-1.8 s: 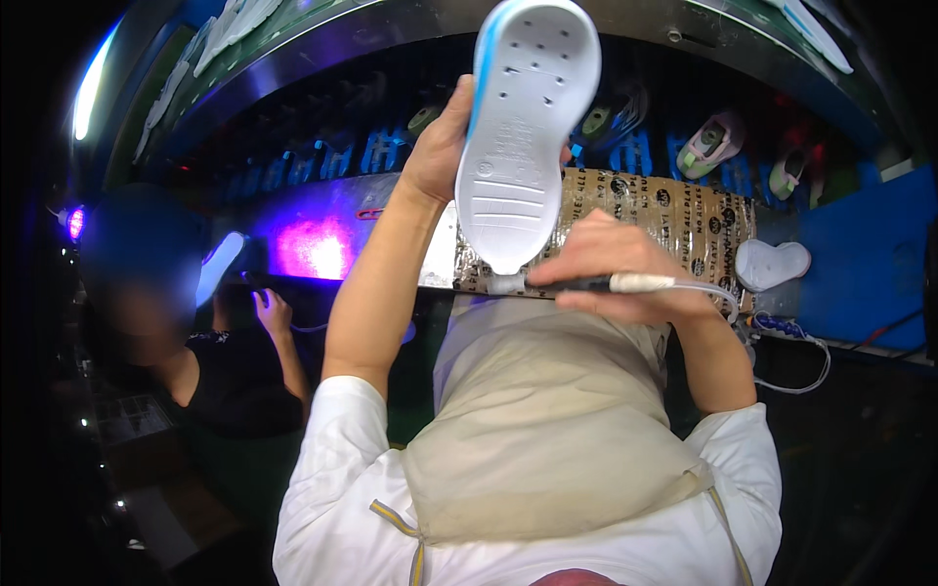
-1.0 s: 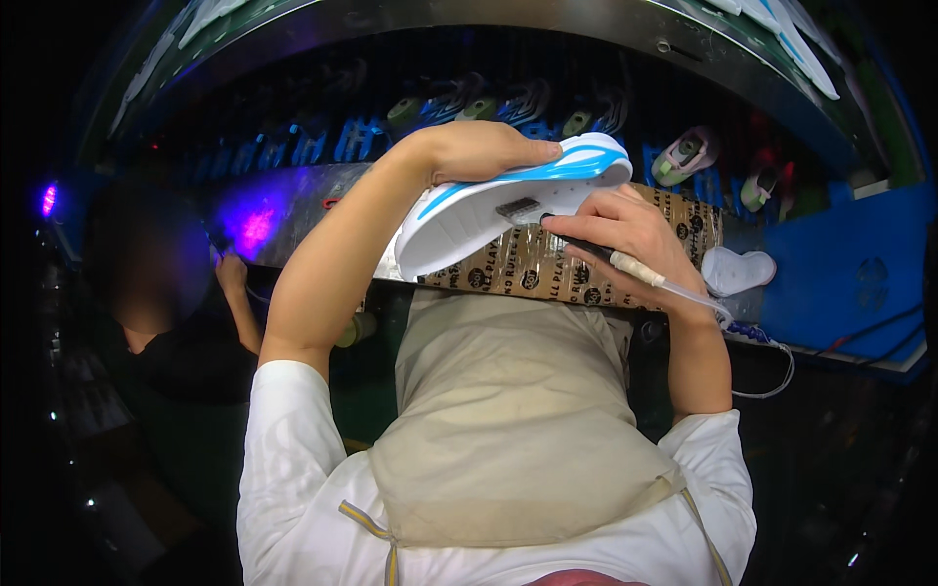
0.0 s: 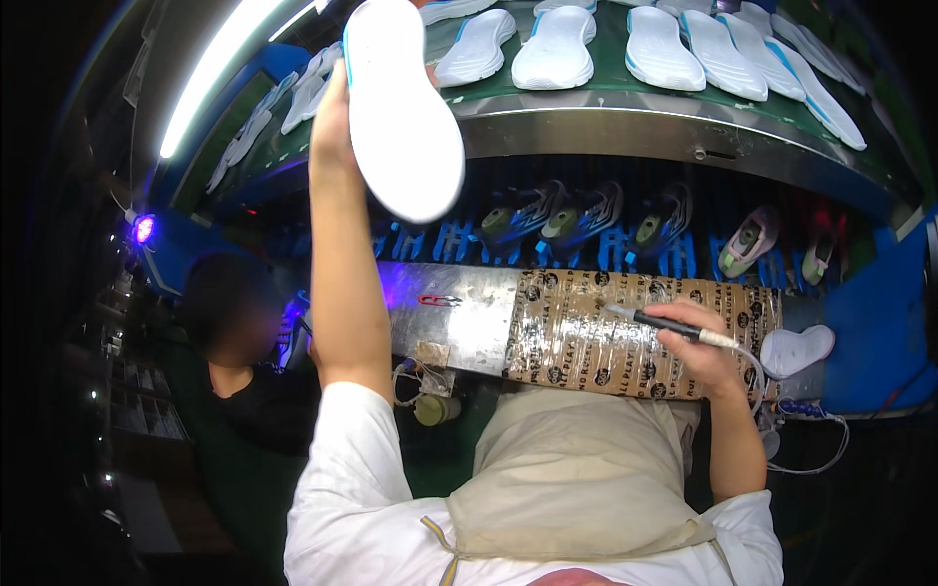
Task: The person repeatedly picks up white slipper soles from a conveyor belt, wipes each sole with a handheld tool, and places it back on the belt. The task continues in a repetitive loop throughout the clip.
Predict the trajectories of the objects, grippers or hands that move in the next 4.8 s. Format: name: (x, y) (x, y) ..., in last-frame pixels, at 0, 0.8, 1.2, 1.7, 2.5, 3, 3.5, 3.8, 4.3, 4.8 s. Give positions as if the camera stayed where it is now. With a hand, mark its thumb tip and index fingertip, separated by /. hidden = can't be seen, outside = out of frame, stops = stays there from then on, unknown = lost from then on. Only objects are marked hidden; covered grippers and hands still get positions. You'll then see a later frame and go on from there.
black-handled brush with tube: (667, 324) (654, 321) (645, 333) (641, 339) (642, 328) (644, 318) (667, 304) (625, 301) (566, 320) (557, 371)
white sole with blue trim: (402, 110) (425, 69) stops
white sole with blue trim: hidden hidden hidden hidden (371, 39) (273, 108) (530, 354) (538, 326) (544, 311) (500, 270)
left hand: (345, 63)/(410, 54) (416, 17)/(408, 26) outside outside (319, 73)/(324, 70) (232, 178)/(228, 164) (487, 296)/(512, 289) (472, 294)/(543, 276) (484, 277)/(543, 261) (443, 238)/(524, 225)
right hand: (658, 337)/(650, 311) (642, 326)/(642, 308) (633, 339)/(637, 320) (632, 345)/(635, 323) (635, 337)/(637, 316) (636, 323)/(636, 303) (660, 303)/(654, 292) (618, 306)/(611, 291) (564, 328)/(547, 309) (550, 385)/(532, 368)

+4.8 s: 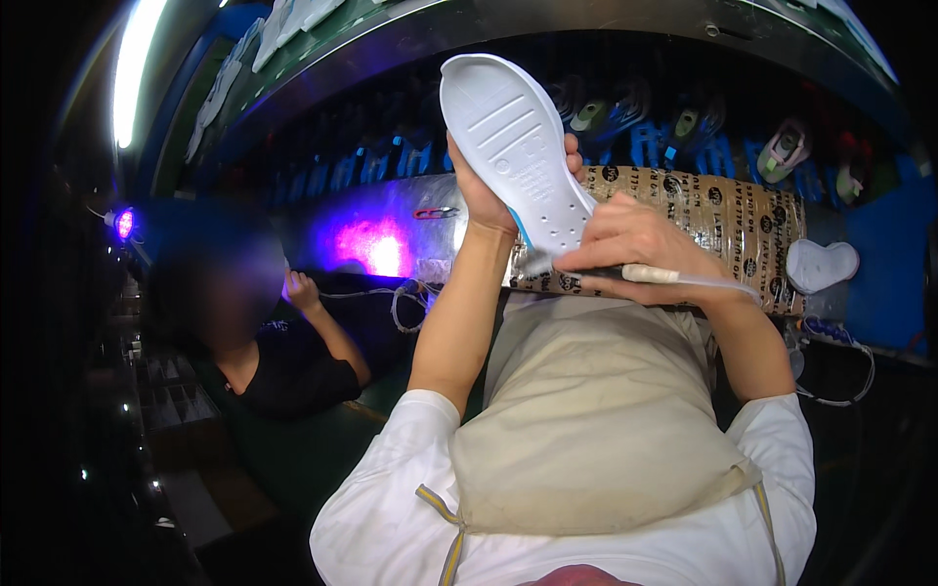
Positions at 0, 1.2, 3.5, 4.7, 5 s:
black-handled brush with tube: (598, 270) (647, 232) (676, 220) (676, 218) (675, 211)
white sole with blue trim: (519, 158) (583, 187) hidden hidden hidden
white sole with blue trim: hidden hidden hidden outside (287, 61)
left hand: (449, 129)/(545, 104) (631, 119)/(607, 155) outside outside (200, 103)/(211, 86)
right hand: (590, 287)/(569, 266) (636, 243)/(620, 217) (673, 229)/(671, 214) (668, 222)/(667, 204) (668, 216)/(666, 199)

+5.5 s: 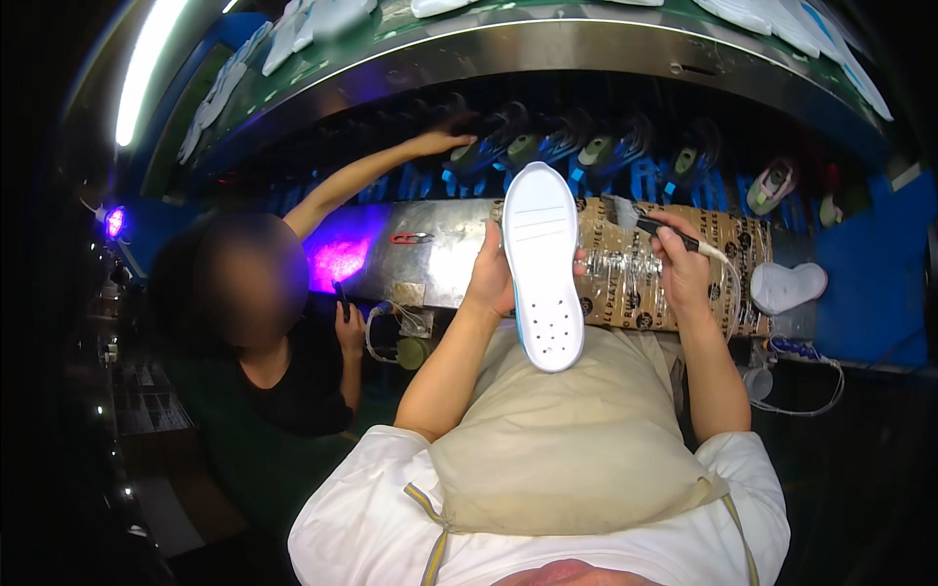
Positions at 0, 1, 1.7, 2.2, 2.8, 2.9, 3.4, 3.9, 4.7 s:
black-handled brush with tube: (664, 230) (571, 235) (568, 290) (592, 272) (594, 261) (596, 276) (597, 272) (638, 233) (632, 255)
white sole with blue trim: (542, 267) (526, 217) (496, 169) (569, 211) (532, 228) (527, 233) (503, 216) (467, 243) outside
left hand: (493, 217)/(563, 215) (461, 178)/(536, 159) (429, 124)/(535, 125) (602, 144)/(591, 180) (561, 164)/(564, 193) (554, 175)/(547, 201) (483, 148)/(518, 171) (416, 259)/(429, 256) outside
right hand: (661, 232)/(653, 214) (560, 248)/(551, 223) (559, 305)/(541, 280) (582, 278)/(562, 258) (589, 272)/(572, 251) (589, 284)/(569, 263) (589, 288)/(577, 264) (630, 239)/(627, 225) (628, 260)/(624, 247)

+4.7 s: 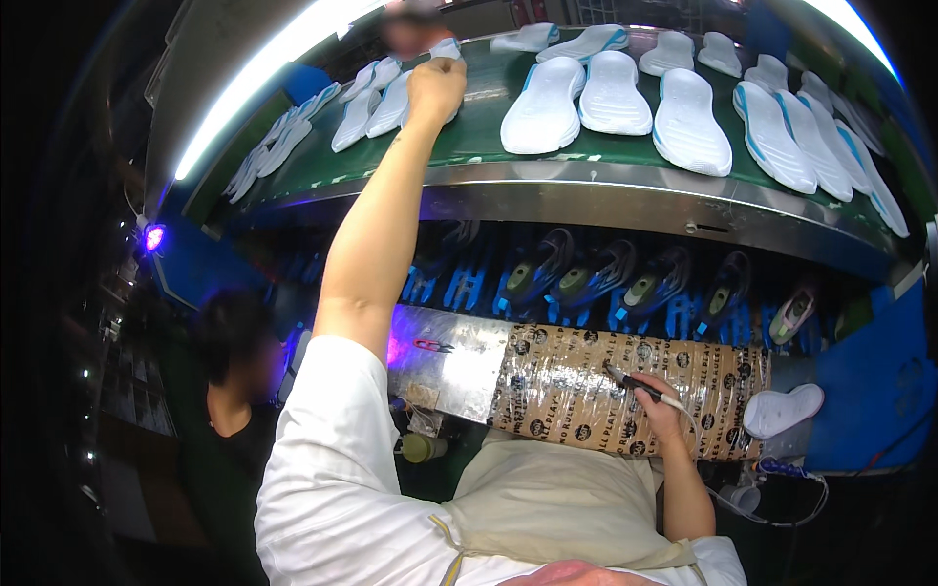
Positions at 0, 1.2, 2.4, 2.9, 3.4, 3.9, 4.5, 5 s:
black-handled brush with tube: (640, 387) (640, 370) (562, 427) (557, 434) (568, 418) (584, 409) (627, 394) (610, 386)
white sole with blue trim: (444, 62) hidden hidden hidden hidden hidden (499, 95) (499, 95)
white sole with blue trim: hidden (492, 357) (488, 333) (567, 334) (531, 349) (499, 347) (415, 88) (380, 190)
left hand: (466, 68)/(454, 59) (459, 315)/(510, 297) (458, 270)/(534, 270) (593, 277)/(593, 302) (585, 308)/(564, 317) (530, 294)/(526, 316) (419, 98)/(410, 91) (340, 131)/(333, 149)
right hand: (636, 392)/(634, 378) (635, 372)/(630, 355) (546, 440)/(533, 421) (549, 443)/(534, 427) (564, 421)/(544, 403) (568, 427)/(562, 399) (617, 404)/(614, 380) (600, 397)/(597, 374)

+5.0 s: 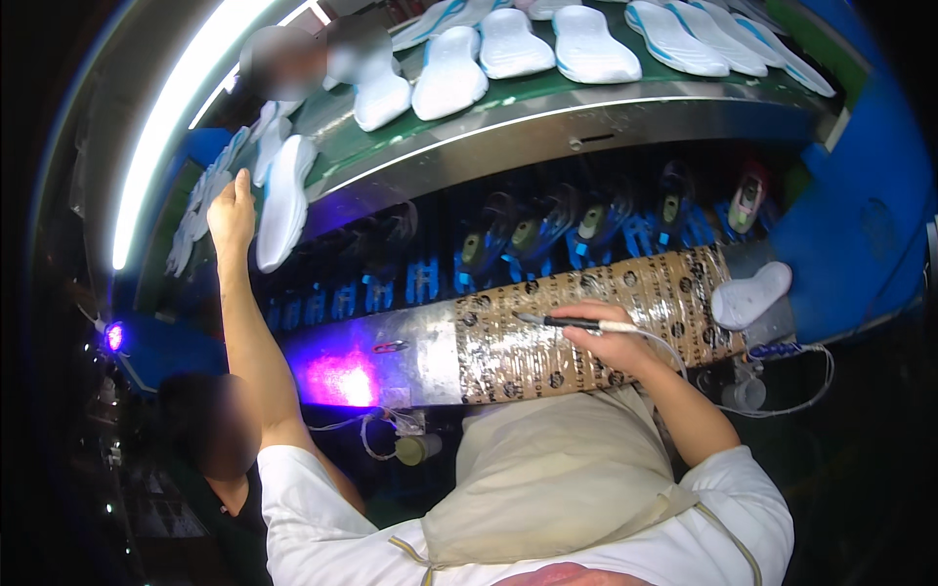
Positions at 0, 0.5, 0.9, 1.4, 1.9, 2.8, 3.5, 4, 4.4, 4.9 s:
black-handled brush with tube: (572, 322) (596, 304) (518, 294) (500, 345) (501, 373) (543, 362) (594, 336) (601, 333) (581, 325) (579, 311)
white sole with blue trim: hidden (393, 282) (500, 339) (479, 328) (431, 285) (484, 313) (392, 208) (275, 138) (270, 188) hidden
left hand: (248, 173)/(247, 193) (366, 268)/(379, 258) (431, 311)/(494, 289) (411, 303)/(467, 278) (365, 255)/(443, 240) (526, 248)/(516, 276) (335, 135)/(398, 140) (290, 164)/(285, 157) (239, 178)/(246, 192) (316, 256)/(321, 248)
right hand: (566, 335)/(555, 315) (587, 310)/(579, 294) (508, 302)/(497, 288) (491, 355)/(476, 342) (498, 390)/(484, 378) (538, 368)/(516, 355) (582, 351)/(570, 325) (594, 347)/(583, 325) (576, 337)/(565, 315) (571, 321)/(563, 302)

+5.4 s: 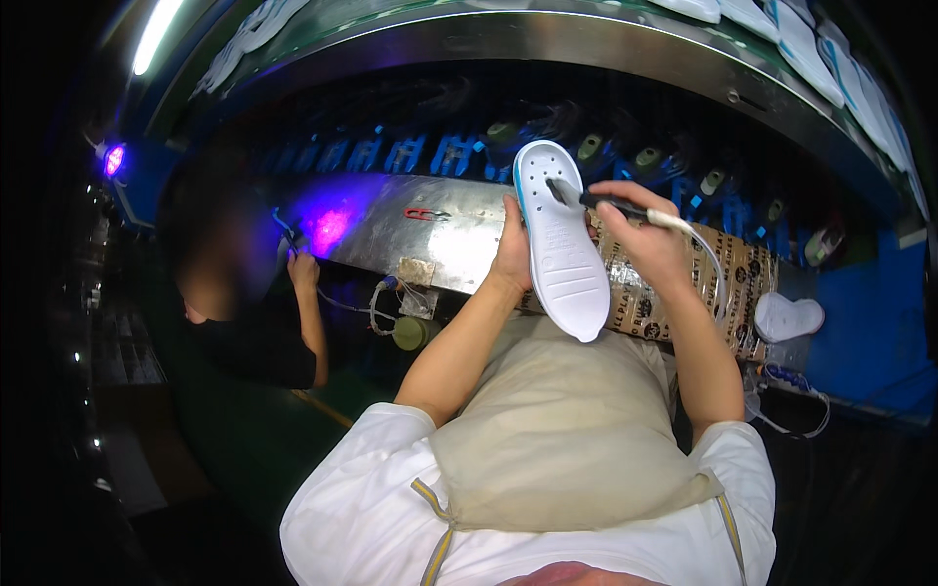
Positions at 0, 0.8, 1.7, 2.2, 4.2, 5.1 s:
black-handled brush with tube: (613, 204) (583, 285) (621, 277) (634, 269) (714, 216) (660, 251)
white sole with blue trim: (560, 240) (528, 171) (579, 197) (549, 200) hidden hidden
left hand: (503, 195)/(574, 194) (470, 130)/(551, 125) (640, 143)/(615, 162) (585, 140)/(564, 171) outside outside
right hand: (600, 207)/(595, 189) (569, 291)/(554, 274) (602, 291)/(583, 269) (621, 286)/(609, 262) (689, 237)/(712, 199) (641, 256)/(664, 218)

